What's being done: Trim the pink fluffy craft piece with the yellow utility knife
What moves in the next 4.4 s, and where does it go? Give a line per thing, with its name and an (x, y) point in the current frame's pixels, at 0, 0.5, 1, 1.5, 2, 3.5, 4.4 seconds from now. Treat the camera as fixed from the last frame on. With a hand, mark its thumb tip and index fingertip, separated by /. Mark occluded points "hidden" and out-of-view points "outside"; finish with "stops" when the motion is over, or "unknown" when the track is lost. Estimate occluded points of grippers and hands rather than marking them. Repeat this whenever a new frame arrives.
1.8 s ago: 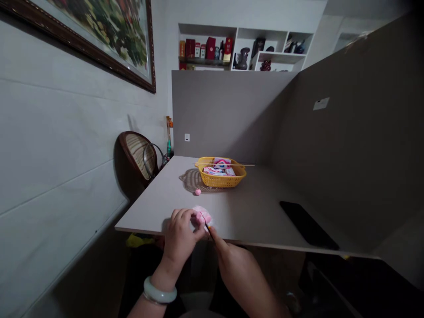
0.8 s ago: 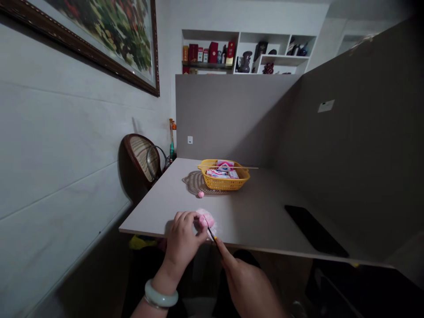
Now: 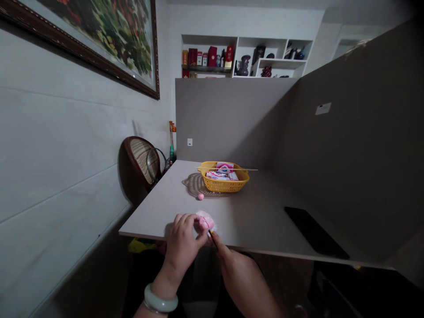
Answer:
right hand: (224, 258)/(210, 230) (229, 263)/(214, 237) (229, 264)/(214, 236) (228, 261)/(212, 233) (229, 261)/(212, 233) (231, 263)/(215, 238) (227, 258)/(211, 230)

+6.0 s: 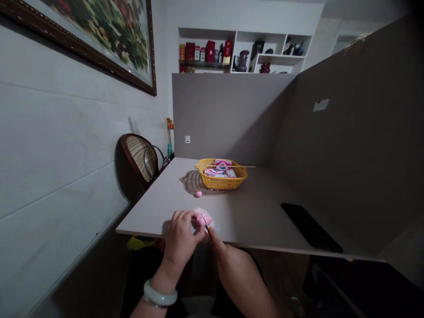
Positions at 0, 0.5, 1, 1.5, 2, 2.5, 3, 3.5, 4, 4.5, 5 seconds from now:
yellow utility knife: (209, 231) (214, 237) (217, 240) (213, 235) (211, 233) (209, 231) (212, 235) (215, 239) (215, 238) (210, 231) (210, 232)

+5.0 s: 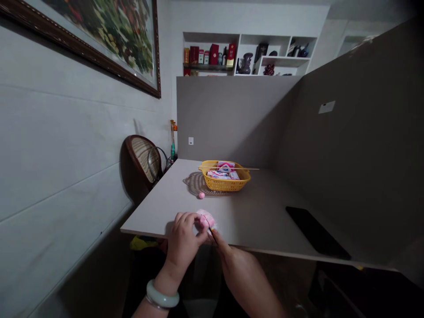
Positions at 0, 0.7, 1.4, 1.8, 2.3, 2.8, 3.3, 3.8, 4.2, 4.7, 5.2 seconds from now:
yellow utility knife: (212, 233) (211, 232) (218, 241) (219, 241) (216, 236) (213, 233) (214, 236) (218, 242) (217, 240) (218, 241) (214, 236)
right hand: (232, 256)/(213, 231) (231, 254)/(214, 229) (236, 264)/(217, 237) (235, 263)/(217, 237) (234, 260)/(217, 233) (229, 258)/(214, 230) (230, 260)/(216, 232) stops

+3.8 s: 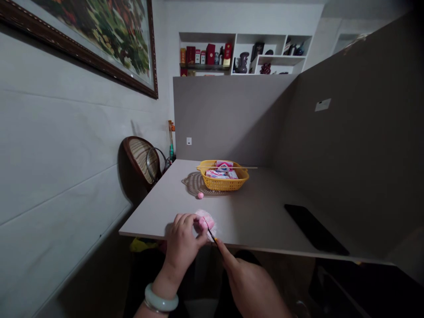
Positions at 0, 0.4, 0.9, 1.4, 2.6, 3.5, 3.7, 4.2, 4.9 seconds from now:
pink fluffy yarn bundle: (204, 222) (204, 221) (204, 220) (204, 221) (205, 223) (208, 217) (208, 216) (205, 214) (206, 213)
yellow utility knife: (217, 242) (216, 240) (217, 240) (212, 236) (220, 251) (226, 243) (225, 240) (221, 232) (216, 231)
left hand: (200, 225)/(199, 222) (200, 225)/(199, 221) (200, 225)/(200, 222) (200, 225)/(200, 223) (202, 226)/(201, 223) (202, 224)/(205, 219) (207, 218)/(206, 220) (203, 215)/(203, 213) (203, 215)/(201, 214)
right hand: (232, 261)/(214, 235) (233, 261)/(215, 234) (233, 262)/(215, 235) (231, 261)/(214, 233) (239, 295)/(220, 256) (239, 271)/(227, 244) (238, 266)/(228, 242) (235, 259)/(222, 234) (232, 257)/(218, 231)

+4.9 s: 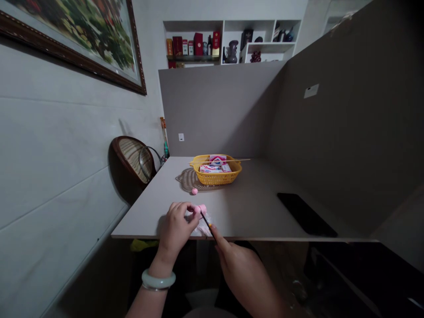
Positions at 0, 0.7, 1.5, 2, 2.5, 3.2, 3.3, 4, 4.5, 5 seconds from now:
pink fluffy yarn bundle: (199, 209) (202, 216) (202, 218) (199, 218) stops
yellow utility knife: (210, 226) (221, 230) (226, 235) (224, 239) (221, 240) (211, 232) (211, 232) (220, 234) (215, 237) (212, 233)
left hand: (197, 211)/(194, 211) (196, 219)/(197, 217) (195, 220)/(193, 215) (192, 220)/(190, 214) (194, 221)/(192, 214) (195, 222)/(192, 219) (195, 222)/(192, 218) (192, 220)/(191, 217) (196, 223)/(194, 217) (196, 223)/(193, 219)
right hand: (226, 251)/(212, 227) (235, 253)/(223, 232) (240, 258)/(226, 234) (239, 263)/(226, 239) (237, 265)/(222, 240) (229, 258)/(213, 234) (227, 260)/(213, 235) (234, 260)/(222, 235) (229, 261)/(216, 237) (228, 258)/(213, 232)

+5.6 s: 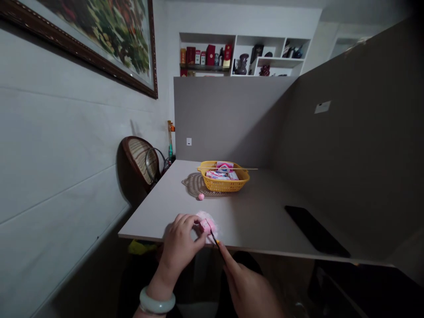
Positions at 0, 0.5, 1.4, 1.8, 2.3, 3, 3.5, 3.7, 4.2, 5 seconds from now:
yellow utility knife: (219, 245) (221, 246) (221, 245) (223, 248) (217, 240) (219, 245) (219, 246) (214, 235) (215, 239) (213, 235)
right hand: (234, 271)/(219, 243) (233, 267)/(217, 242) (234, 270)/(220, 244) (236, 270)/(220, 246) (233, 264)/(218, 240) (233, 268)/(217, 241) (234, 274)/(217, 245) (232, 261)/(214, 234) (232, 266)/(217, 239) (232, 265)/(215, 236)

